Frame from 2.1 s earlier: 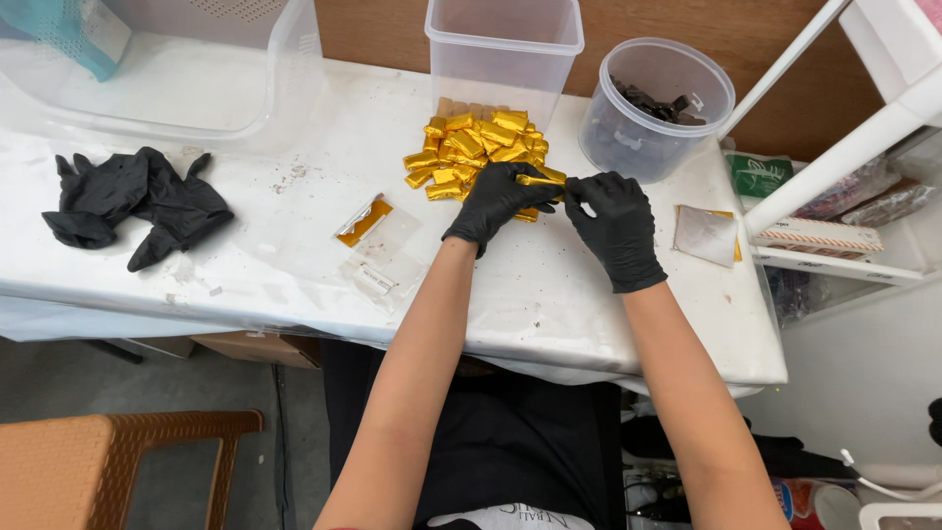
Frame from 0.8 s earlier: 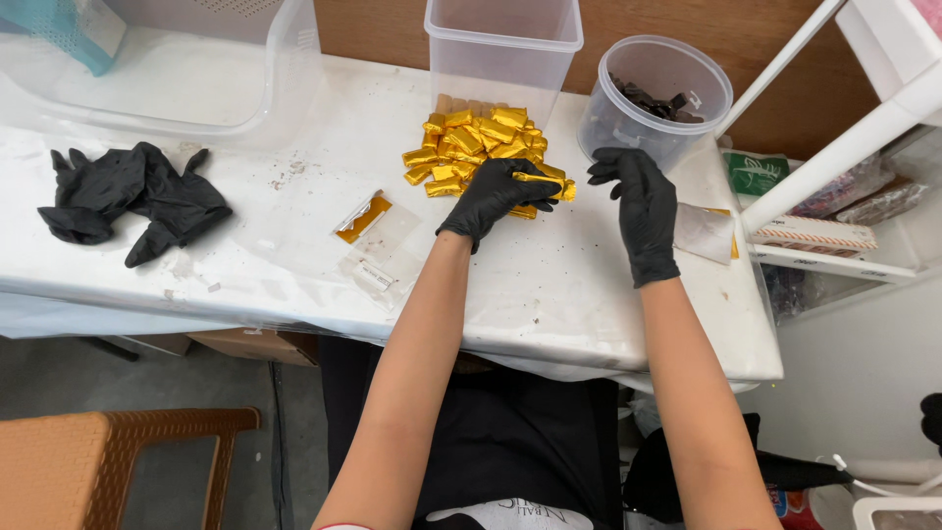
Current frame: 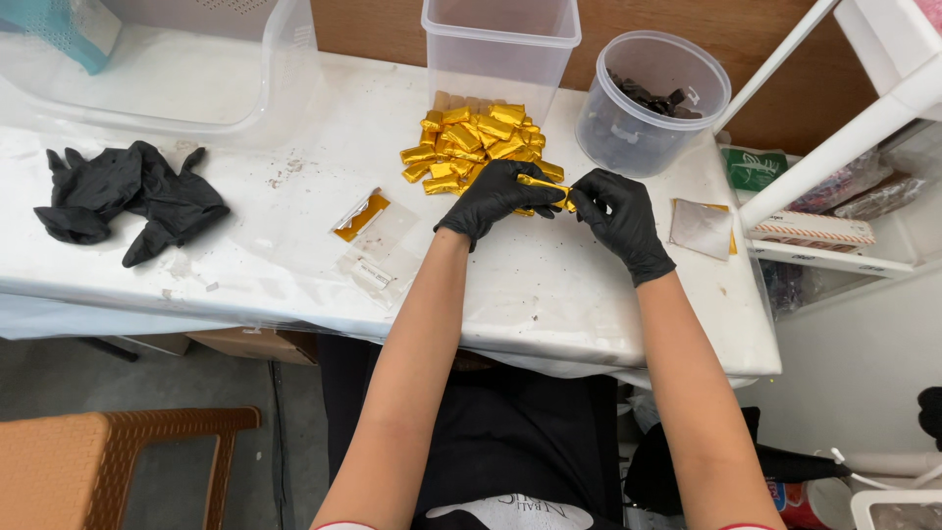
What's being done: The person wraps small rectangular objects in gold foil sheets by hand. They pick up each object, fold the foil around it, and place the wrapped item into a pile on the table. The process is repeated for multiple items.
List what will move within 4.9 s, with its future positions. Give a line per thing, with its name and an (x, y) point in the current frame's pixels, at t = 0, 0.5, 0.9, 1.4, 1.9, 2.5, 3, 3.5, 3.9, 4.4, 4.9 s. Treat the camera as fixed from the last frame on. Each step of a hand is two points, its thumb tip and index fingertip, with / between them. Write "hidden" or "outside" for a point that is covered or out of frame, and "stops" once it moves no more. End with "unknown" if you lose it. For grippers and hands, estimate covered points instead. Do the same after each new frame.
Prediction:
left hand: (569, 194)/(556, 188) (561, 191)/(549, 186) (565, 196)/(554, 188) (564, 194)/(555, 188) (565, 191)/(555, 181) (553, 180)/(547, 177) (561, 191)/(551, 185) stops
right hand: (569, 191)/(574, 205) (579, 180)/(574, 184) (569, 185)/(563, 193) (564, 187)/(564, 202) (565, 188)/(565, 202) (562, 202)/(569, 175) (563, 191)/(569, 185) (564, 192)/(563, 202) (570, 187)/(568, 196) stops

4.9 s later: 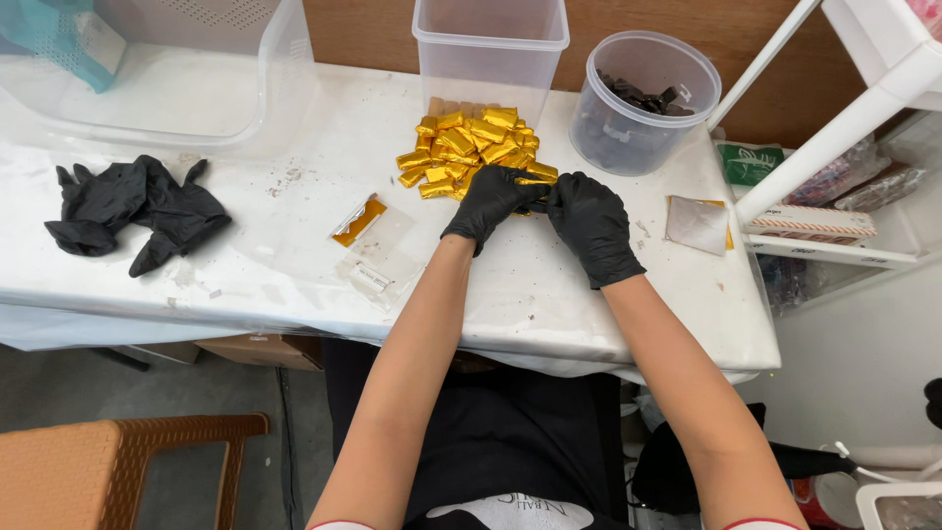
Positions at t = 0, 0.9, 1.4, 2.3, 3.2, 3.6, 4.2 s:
gold foil-wrapped bar: (536, 183) (547, 183) (551, 179) (558, 171) stops
left hand: (556, 186)/(546, 182) (560, 184)/(556, 180) (569, 179)/(554, 174) (544, 158)/(536, 152) (549, 162)/(542, 170) (553, 156)/(548, 173) (547, 160)/(542, 161)
right hand: (555, 201)/(566, 197) (563, 186)/(569, 195) (566, 177)/(568, 191) (582, 167)/(583, 178) stops

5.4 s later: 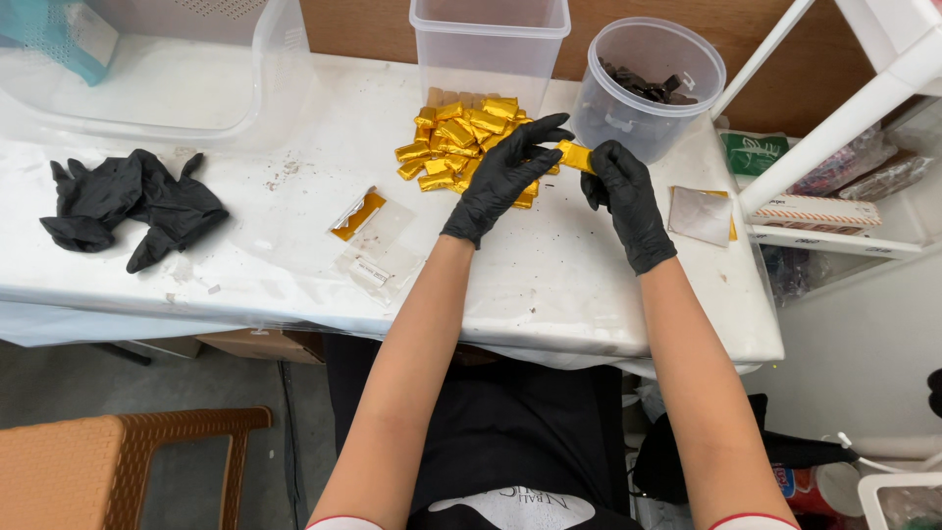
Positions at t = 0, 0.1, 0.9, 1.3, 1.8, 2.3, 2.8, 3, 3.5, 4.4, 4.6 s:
gold foil-wrapped bar: (575, 156) (577, 153) (565, 153) (561, 160) (558, 159) (558, 164) (563, 162) (569, 155) (574, 153) (559, 160) (553, 152)
left hand: (563, 155)/(561, 120) (574, 149)/(572, 124) (550, 138)/(547, 136) (563, 152)/(570, 134) (578, 139)/(560, 136) (559, 148)/(546, 132) (569, 169)/(561, 125) (583, 163)/(562, 115) (585, 164)/(571, 117) (556, 151)/(550, 121) (562, 156)/(548, 127)
right hand: (594, 153)/(590, 168) (599, 151)/(591, 164) (585, 153)/(581, 164) (574, 158)/(573, 170) (572, 158)/(569, 169) (564, 162)/(559, 174) (570, 162)/(566, 162) (575, 158)/(571, 156) (579, 158)/(574, 155) (559, 166)/(566, 142) (554, 176)/(587, 109)

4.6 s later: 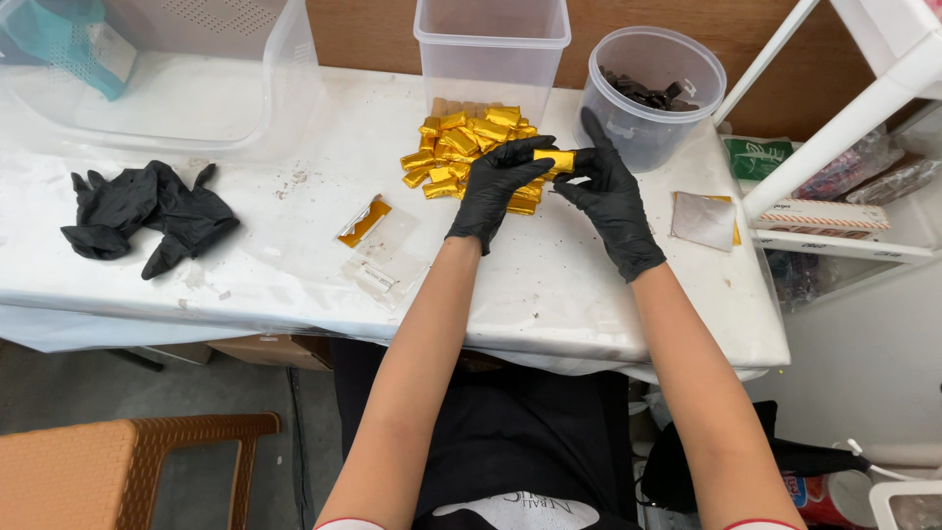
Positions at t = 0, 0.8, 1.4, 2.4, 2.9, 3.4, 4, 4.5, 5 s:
gold foil-wrapped bar: (553, 160) (559, 145) (497, 119) hidden hidden hidden hidden hidden hidden
loose gold foil sheet: (364, 221) (364, 221) hidden (353, 194) (401, 171) (394, 191) (403, 194) (418, 195) (403, 206)
clear plastic sleeve: (387, 236) hidden hidden (368, 219) (394, 188) (372, 210) (387, 212) (399, 211) (394, 218)
left hand: (562, 164)/(548, 137) (433, 145)/(421, 113) (356, 167)/(355, 150) (361, 189)/(312, 167) (406, 224)/(352, 199) (397, 188)/(372, 167) (403, 207)/(385, 186) stops
right hand: (554, 184)/(586, 119) (558, 159)/(573, 132) (491, 124)/(502, 108) (385, 174)/(383, 168) (429, 177)/(435, 169) (429, 182)/(429, 184) (414, 189)/(413, 162) (436, 166)/(439, 157) (456, 142)/(456, 128)

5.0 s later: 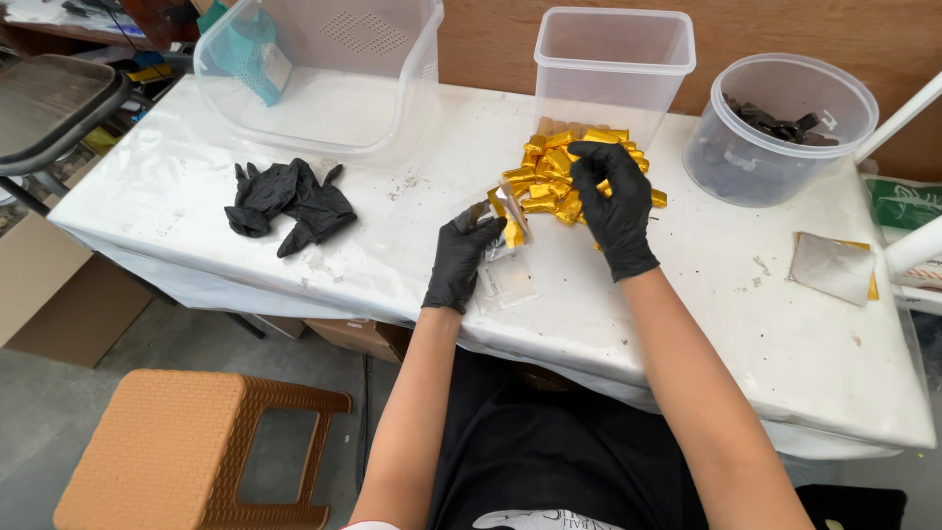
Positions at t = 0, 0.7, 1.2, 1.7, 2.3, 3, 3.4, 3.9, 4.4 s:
loose gold foil sheet: (508, 216) (514, 210) (515, 211) (523, 212) (523, 213) (500, 208) (512, 195) (507, 205) (508, 205)
clear plastic sleeve: (496, 227) (488, 216) (485, 217) (484, 220) (493, 218) (479, 207) (499, 202) (495, 210) (484, 223)
left hand: (512, 219)/(497, 200) (502, 217)/(490, 206) (501, 214)/(490, 203) (505, 215)/(493, 203) (492, 208)/(490, 204) (499, 218)/(494, 210) (499, 215)/(488, 208) (488, 210)/(489, 228) (511, 228)/(482, 195)
right hand: (570, 160)/(573, 147) (521, 201)/(520, 169) (527, 194)/(536, 174) (538, 185)/(544, 181) (546, 181)/(550, 182) (519, 215)/(516, 203) (505, 233)/(510, 210) (509, 225)/(511, 213) (527, 204)/(532, 184)

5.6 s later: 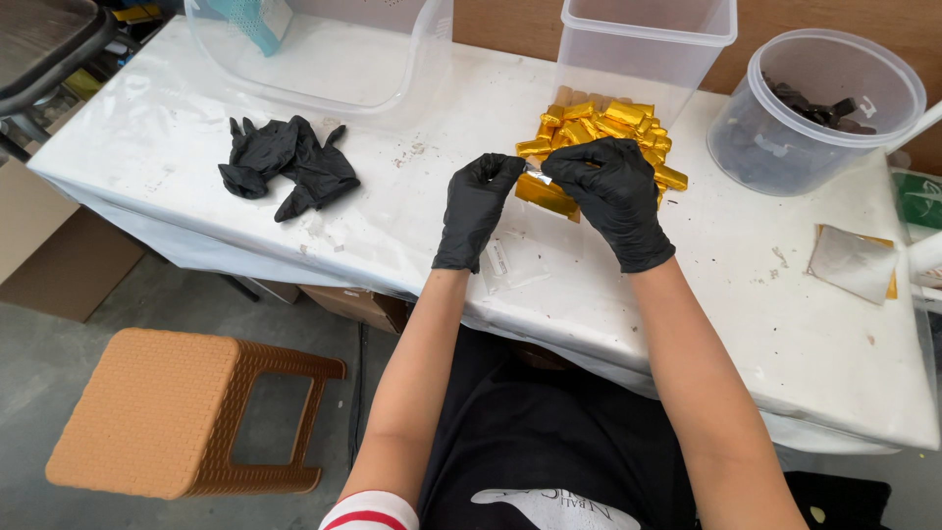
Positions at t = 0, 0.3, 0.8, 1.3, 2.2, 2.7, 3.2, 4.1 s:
loose gold foil sheet: (545, 191) (547, 197) (543, 198) (549, 202) (534, 190) (540, 191) (544, 157) (545, 145)
clear plastic sleeve: (536, 202) (538, 210) (534, 207) (540, 214) (531, 203) (534, 204) (529, 164) (501, 142)
left hand: (525, 158)/(521, 167) (524, 168)/(520, 173) (517, 164)/(516, 172) (535, 173)/(537, 179) (516, 167)/(509, 178) (524, 165)/(521, 178) (557, 204)/(513, 126) (510, 160)/(506, 131)
right hand: (566, 161)/(562, 137) (554, 168)/(551, 155) (548, 176)/(544, 172) (554, 179)/(548, 173) (537, 191)/(540, 162) (548, 180)/(554, 161) (563, 152)/(567, 141) (546, 158)/(561, 150)

